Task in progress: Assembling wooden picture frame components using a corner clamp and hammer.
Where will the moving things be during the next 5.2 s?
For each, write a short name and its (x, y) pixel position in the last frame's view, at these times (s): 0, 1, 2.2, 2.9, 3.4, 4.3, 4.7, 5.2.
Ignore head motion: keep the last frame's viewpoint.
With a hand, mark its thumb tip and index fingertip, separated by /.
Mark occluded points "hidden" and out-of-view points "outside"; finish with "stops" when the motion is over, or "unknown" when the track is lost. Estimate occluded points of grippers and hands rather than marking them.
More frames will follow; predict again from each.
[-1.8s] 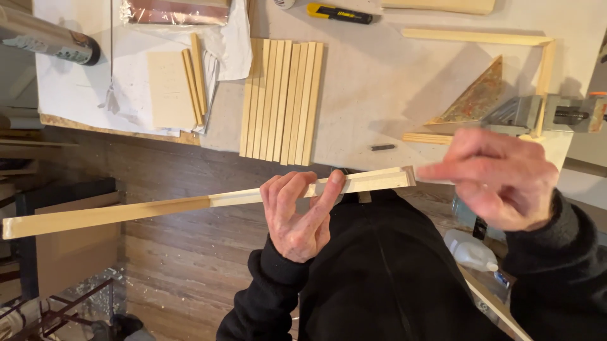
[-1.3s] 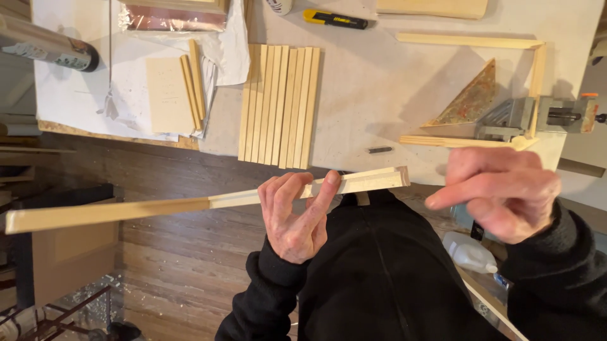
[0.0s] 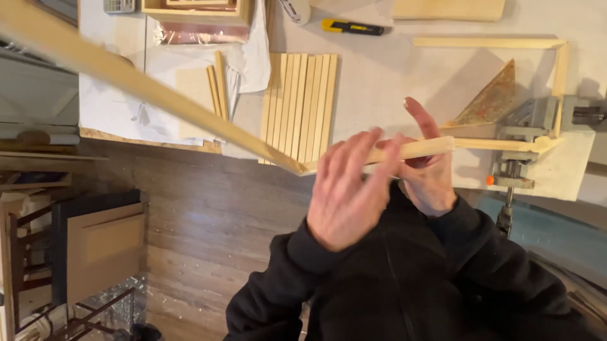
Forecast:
L-shaped wooden frame half: (300, 170) (272, 189) (271, 187) (278, 187) (343, 235) (419, 200) (391, 159) (396, 162)
left hand: (382, 175)/(401, 140) (336, 190)/(368, 160) (339, 184)/(365, 158) (343, 189)/(370, 160) (391, 231)/(424, 198) (403, 141)/(400, 113) (385, 111)/(378, 98) (398, 118)/(377, 106)
right hand: (389, 165)/(412, 102) (446, 161)/(433, 150) (468, 165)/(448, 163) (501, 164)/(474, 149) (568, 142)/(542, 139) (545, 183)/(552, 158) (510, 163)/(505, 140) (551, 182)/(535, 158)

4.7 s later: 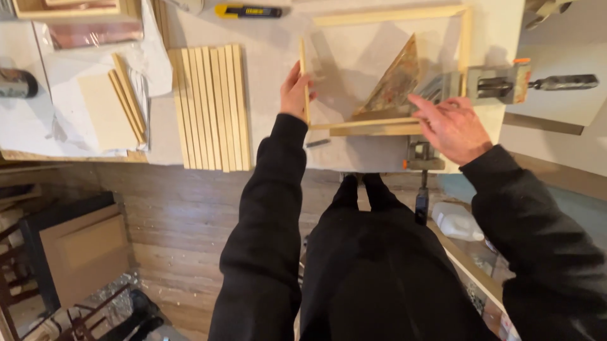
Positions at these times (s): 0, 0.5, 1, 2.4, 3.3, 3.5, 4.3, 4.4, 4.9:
L-shaped wooden frame half: (312, 127) (317, 129) (291, 144) stops
rusty triangular plate: (396, 83) (396, 83) (396, 83) (396, 83) (338, 102) (346, 96) (381, 105) (381, 105) (389, 111)
left hand: (308, 75)/(303, 60) (310, 81)/(291, 68) (302, 158)/(333, 99) (310, 137)/(315, 103) (319, 111)/(319, 91) (327, 104)/(330, 82) (362, 109)/(369, 86) (362, 109)/(369, 86) (367, 125)/(362, 99)
right hand: (421, 122)/(413, 96) (441, 139)/(427, 113) (349, 221)/(332, 149) (383, 226)/(377, 199) (407, 72)/(416, 43) (398, 75)/(406, 40) (403, 72)/(409, 36) (402, 72)/(408, 37) (407, 77)/(410, 53)

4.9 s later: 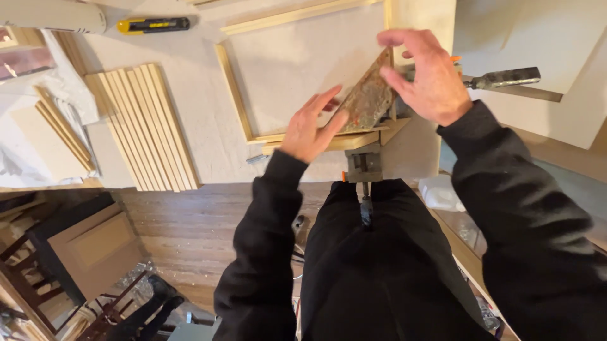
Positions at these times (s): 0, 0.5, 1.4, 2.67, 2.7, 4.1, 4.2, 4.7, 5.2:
L-shaped wooden frame half: (251, 140) (253, 138) (244, 142) (246, 140) (246, 141) (243, 135) (242, 135) (243, 137) (236, 126)
rusty triangular plate: (368, 100) (363, 111) (356, 109) (369, 99) (368, 97) (372, 97) (372, 96) (371, 94) (368, 85)
black clamp screw handle: (367, 212) (367, 212) (367, 212) (363, 209) (362, 210) (357, 215) (358, 215) (361, 212) (352, 210)
left hand: (344, 115)/(339, 86) (301, 153)/(317, 130) (303, 149)/(309, 137) (351, 153)/(359, 143) (350, 154)/(359, 143) (353, 152)/(360, 141) (351, 152)/(360, 141) (354, 150)/(360, 139) (355, 147)/(361, 135)
right hand: (388, 61)/(389, 34) (371, 121)/(357, 86) (364, 114)/(355, 81) (357, 224)/(373, 210) (358, 224)/(374, 211) (365, 213)/(347, 218) (368, 212)/(344, 219) (370, 212)/(351, 212) (374, 214)/(366, 207)

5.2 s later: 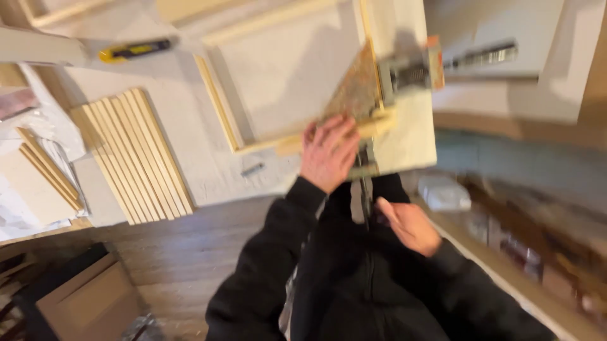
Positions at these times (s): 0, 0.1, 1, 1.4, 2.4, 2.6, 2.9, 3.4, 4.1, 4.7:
L-shaped wooden frame half: (308, 8) (308, 8) (341, 9) (341, 14) (330, 26) stops
black clamp screw handle: (487, 55) (487, 55) hidden hidden (475, 69) (474, 68) (470, 80) (474, 74) (463, 72) (469, 64)
left hand: (353, 148)/(356, 134) (364, 152)/(367, 129) (371, 151)/(374, 119) (371, 151)/(374, 122) (364, 145)/(370, 120) (366, 146)/(370, 118) (365, 144)/(370, 119) (365, 147)/(371, 117) (365, 148)/(368, 119) (359, 142)/(368, 117)
right hand: (386, 211)/(377, 207) (414, 147)/(399, 143) outside outside (476, 62)/(468, 64) (475, 84)/(478, 61) (477, 59)/(479, 84) (483, 73)/(476, 63) (454, 72)/(464, 73) (453, 146)/(454, 146)

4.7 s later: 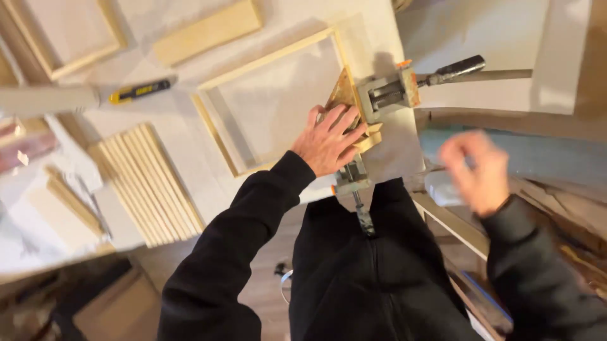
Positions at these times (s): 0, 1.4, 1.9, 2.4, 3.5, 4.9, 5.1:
L-shaped wooden frame half: (236, 173) (236, 153) (237, 150) (240, 150) (253, 177) stops
left hand: (355, 149)/(362, 125) (289, 163)/(294, 149) (288, 166)/(297, 157) (288, 165)/(296, 156) (284, 165)/(292, 157) stops
right hand: (446, 150)/(449, 150) (334, 181)/(373, 155) (337, 182)/(365, 158) (338, 183)/(366, 161) (368, 149)/(381, 148) (383, 193)/(394, 190) (363, 224)/(381, 216)

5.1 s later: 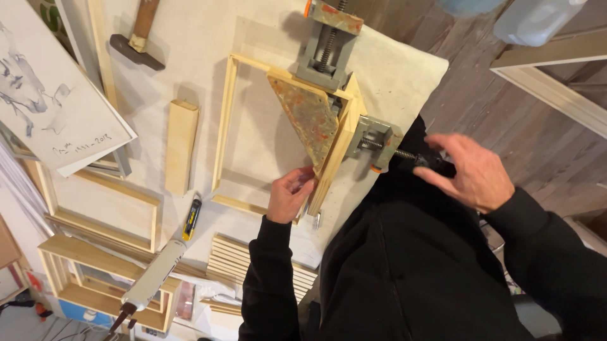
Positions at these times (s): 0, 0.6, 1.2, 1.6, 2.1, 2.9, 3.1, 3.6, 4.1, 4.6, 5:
L-shaped wooden frame half: (296, 220) (302, 218) (302, 219) (302, 219) (303, 219) (302, 220) (302, 220) (306, 202) stops
left hand: (313, 182)/(314, 167) (311, 181)/(312, 169) (312, 183)/(313, 171) (311, 182)/(313, 170) (312, 183)/(314, 170) (311, 183)/(313, 171) (310, 182)/(312, 170) (344, 135)/(340, 112) (355, 125)/(355, 96) (349, 130)/(354, 97) (355, 126)/(357, 92)
right hand: (421, 166)/(431, 139) (428, 177)/(428, 154) (429, 179)/(428, 156) (425, 180)/(431, 155) (430, 179)/(430, 154) (435, 158)/(422, 174) (433, 158)/(415, 173) (434, 154)/(427, 176) (437, 161)/(432, 176) (427, 176)/(434, 153) (434, 172)/(435, 154)

